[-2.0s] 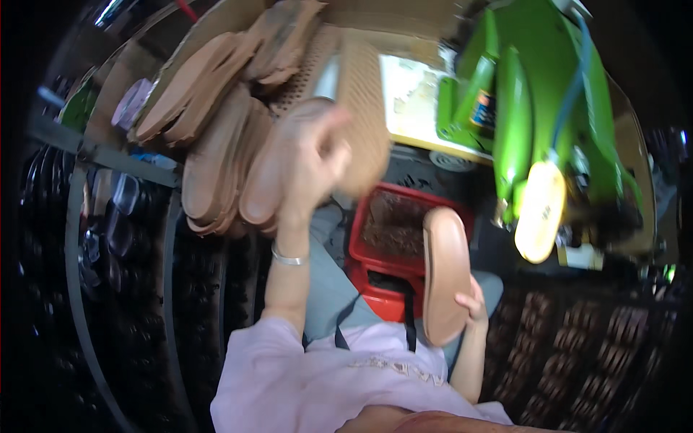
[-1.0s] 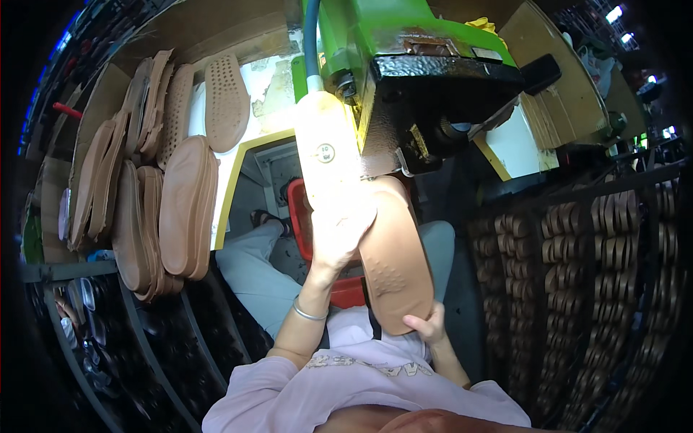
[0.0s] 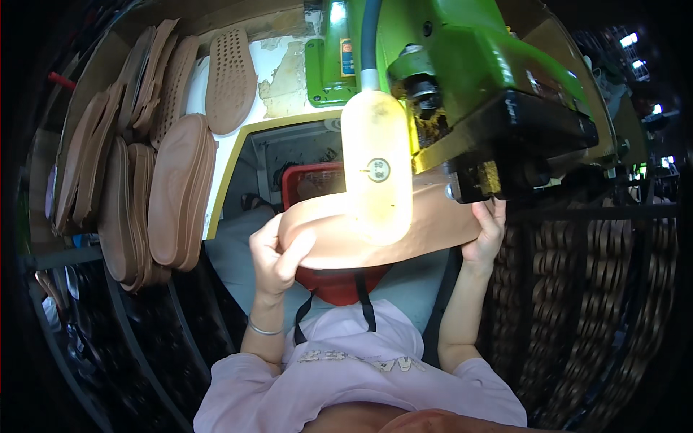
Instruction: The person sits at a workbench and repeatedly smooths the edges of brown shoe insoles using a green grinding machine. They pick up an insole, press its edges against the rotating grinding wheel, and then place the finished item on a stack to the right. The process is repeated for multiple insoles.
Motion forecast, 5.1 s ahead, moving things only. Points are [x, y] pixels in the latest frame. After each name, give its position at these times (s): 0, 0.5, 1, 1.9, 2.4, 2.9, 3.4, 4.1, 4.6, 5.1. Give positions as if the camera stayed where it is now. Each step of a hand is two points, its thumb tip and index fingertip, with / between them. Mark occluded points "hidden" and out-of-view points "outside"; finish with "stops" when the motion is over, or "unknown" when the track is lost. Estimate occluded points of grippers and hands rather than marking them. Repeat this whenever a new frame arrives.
brown shoe insole: [384, 229] [359, 254] [386, 260] [380, 227] [427, 222] [356, 236] [334, 245] [370, 230] [380, 229] [398, 226]
left hand: [308, 234]/[308, 214] [309, 292]/[312, 267] [370, 226]/[367, 204] [305, 216]/[302, 195] [363, 222]/[350, 211] [281, 220]/[277, 212] [241, 247]/[236, 239] [346, 210]/[316, 199] [354, 209]/[326, 197] [359, 213]/[346, 197]
right hand: [478, 200]/[487, 186] [406, 204]/[418, 172] [393, 308]/[396, 286] [474, 186]/[473, 170] [517, 179]/[518, 161] [474, 192]/[472, 173] [417, 212]/[421, 190] [460, 201]/[461, 187] [470, 193]/[466, 183] [477, 186]/[475, 173]

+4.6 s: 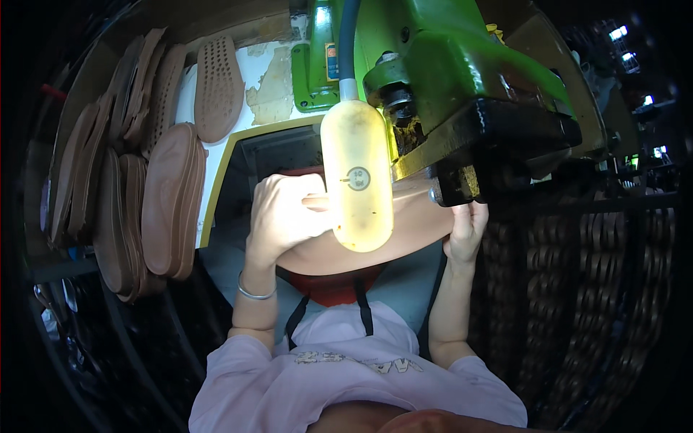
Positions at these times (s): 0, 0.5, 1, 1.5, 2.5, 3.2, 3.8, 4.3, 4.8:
brown shoe insole: [368, 233] [386, 229] [336, 247] [361, 269] [487, 181] [435, 58] hidden hidden hidden
brown shoe insole: [218, 89] [218, 89] [218, 89] [218, 89] hidden [238, 146] [363, 250] [386, 255] [396, 261]
left hand: [340, 214]/[313, 204] [346, 217]/[332, 203] [308, 230]/[282, 222] [346, 289]/[333, 281] [240, 142]/[228, 127] [236, 196]/[236, 170] [310, 297]/[346, 262] [386, 215]/[383, 197] [367, 217]/[365, 223]
right hand: [457, 193]/[453, 183] [463, 185]/[461, 173] [418, 205]/[423, 188] [368, 210]/[394, 196] [533, 214]/[532, 204] [458, 9]/[458, 13] [364, 271]/[370, 232] [380, 303]/[380, 277] [408, 319]/[415, 296]

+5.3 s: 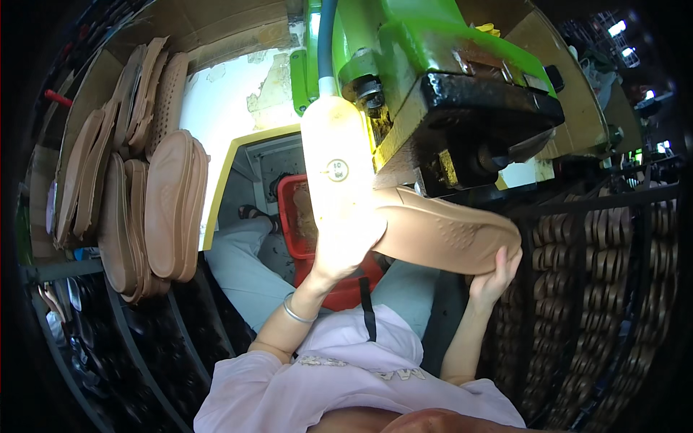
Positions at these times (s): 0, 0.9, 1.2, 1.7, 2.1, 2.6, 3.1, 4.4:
brown shoe insole: [433, 232] [344, 229] [325, 244] [359, 272] [398, 261] [408, 233] [376, 229] [319, 251]
left hand: [376, 224]/[379, 214] [281, 242]/[282, 220] [253, 269]/[252, 247] [367, 242]/[364, 214] [368, 218]/[367, 206] [347, 224]/[343, 206] [327, 230]/[322, 214] [264, 272]/[262, 260]
right hand: [503, 248]/[510, 234] [452, 190]/[455, 178] [415, 203]/[423, 183] [386, 204]/[397, 190] [404, 310]/[408, 292] [479, 249]/[486, 234] [476, 197]/[480, 180] [383, 214]/[387, 196]

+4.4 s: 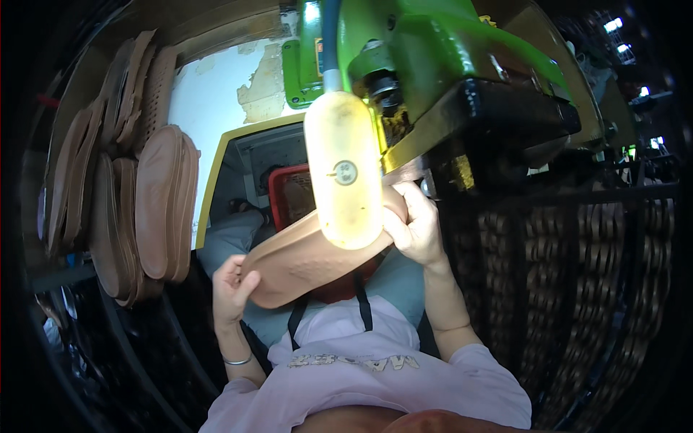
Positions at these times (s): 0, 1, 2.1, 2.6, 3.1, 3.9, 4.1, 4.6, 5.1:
brown shoe insole: [319, 251] [342, 235] [371, 231] [334, 244] [340, 236] [326, 238] [346, 232] [362, 216] [338, 253]
left hand: [259, 269]/[256, 257] [316, 218]/[297, 206] [333, 211]/[332, 191] [291, 236]/[286, 216] [300, 216]/[302, 197] [293, 260]/[282, 242] [301, 255]/[297, 234] [329, 224]/[316, 204] [302, 265]/[294, 252]
right hand: [381, 208]/[385, 190] [423, 205]/[422, 191] [468, 179]/[460, 173] [423, 200]/[426, 181] [445, 191]/[436, 187] [384, 222]/[388, 198] [400, 221]/[405, 198] [423, 206]/[423, 188] [368, 204]/[395, 192]

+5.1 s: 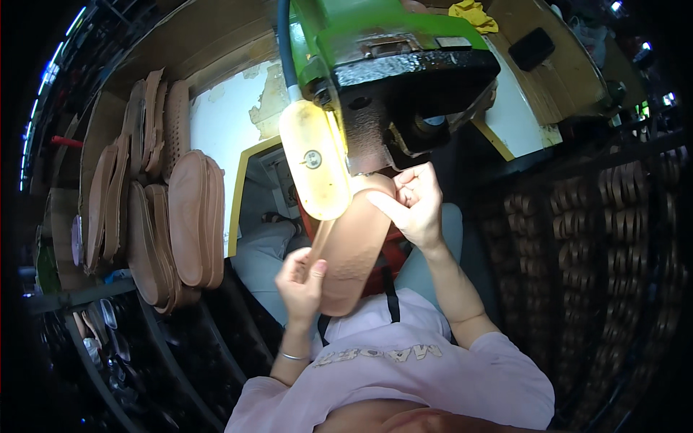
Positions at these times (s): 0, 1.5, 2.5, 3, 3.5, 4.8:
brown shoe insole: [352, 245] [524, 94] [468, 38] hidden hidden hidden
brown shoe insole: [188, 218] [188, 218] [194, 216] [300, 263] [403, 238] [408, 205]
left hand: [324, 261]/[315, 251] [209, 259]/[182, 248] [220, 258]/[174, 235] [288, 300]/[226, 253] [394, 209]/[389, 195] [347, 218]/[345, 200]
right hand: [373, 196]/[396, 181] [573, 140]/[570, 132] [504, 81]/[510, 73] [392, 214]/[370, 203] [408, 286]/[406, 265] [489, 167]/[497, 154]

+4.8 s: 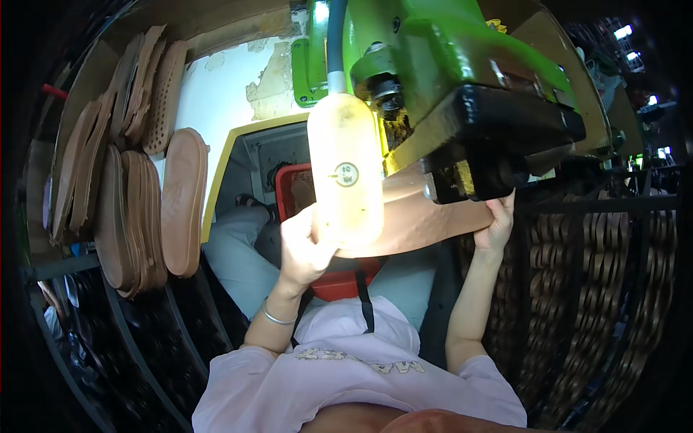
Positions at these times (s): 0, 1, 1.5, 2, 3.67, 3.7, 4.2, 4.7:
brown shoe insole: [406, 220] [372, 249] [420, 242] [392, 223] [301, 235] [304, 231] [363, 224] [324, 241]
left hand: [342, 225]/[342, 204] [367, 220]/[366, 196] [369, 229]/[362, 203] [329, 219]/[330, 201] [251, 226]/[238, 218] [254, 227]/[238, 216] [351, 209]/[332, 184] [302, 229]/[276, 221]
right hand: [490, 194]/[500, 183] [386, 211]/[405, 187] [475, 277]/[478, 262] [488, 172]/[484, 158] [379, 212]/[386, 185] [375, 213]/[383, 186] [449, 205]/[448, 190] [391, 211]/[390, 190]

